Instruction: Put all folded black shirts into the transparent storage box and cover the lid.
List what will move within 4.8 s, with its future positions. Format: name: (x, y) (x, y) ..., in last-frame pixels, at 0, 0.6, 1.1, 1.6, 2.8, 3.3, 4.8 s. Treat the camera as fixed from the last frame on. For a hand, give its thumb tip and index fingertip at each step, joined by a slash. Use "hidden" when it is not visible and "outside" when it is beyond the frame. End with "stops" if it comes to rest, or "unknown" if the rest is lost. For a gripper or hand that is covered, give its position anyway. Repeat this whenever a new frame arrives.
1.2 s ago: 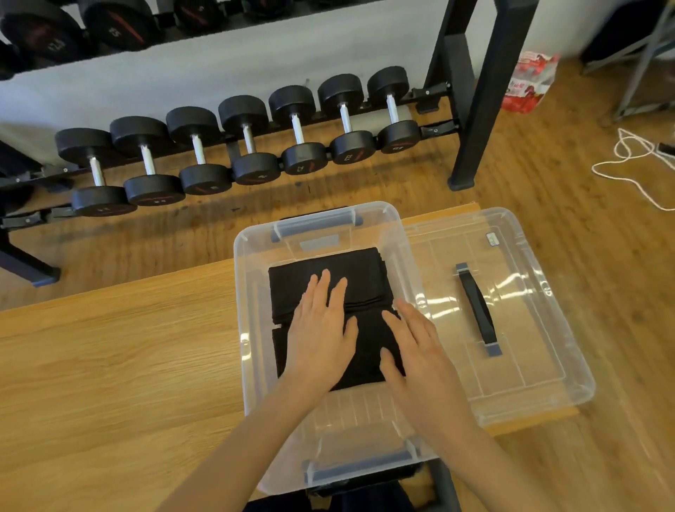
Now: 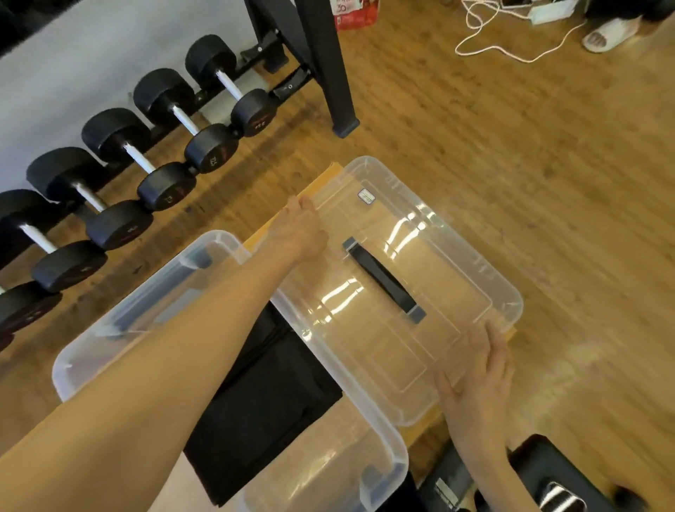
transparent lid with black handle: (385, 287) (415, 300) hidden hidden (177, 441) (147, 446) (138, 430)
transparent storage box: (237, 385) (237, 385) (237, 385) (237, 385) (215, 418) (195, 413) (183, 399)
left hand: (320, 227)/(304, 197) (335, 216)/(329, 204) unknown
right hand: (436, 374)/(477, 327) (487, 365)/(511, 331) unknown

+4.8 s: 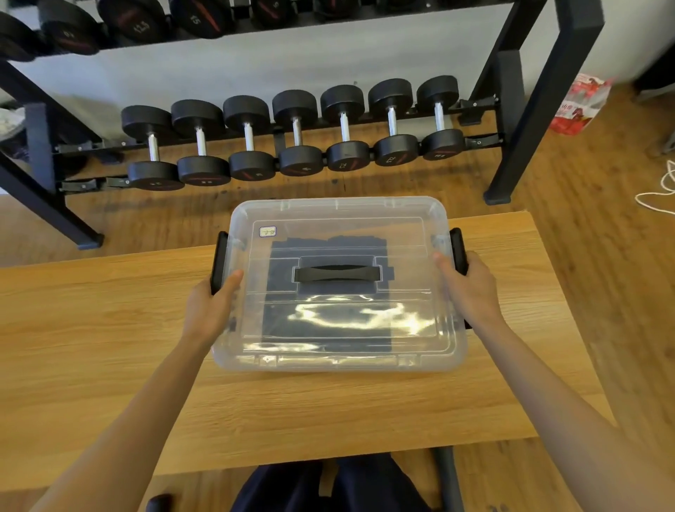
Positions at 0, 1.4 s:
left hand: (239, 269)/(239, 280) (238, 271)/(224, 269)
right hand: (436, 253)/(443, 265) (440, 256)/(446, 251)

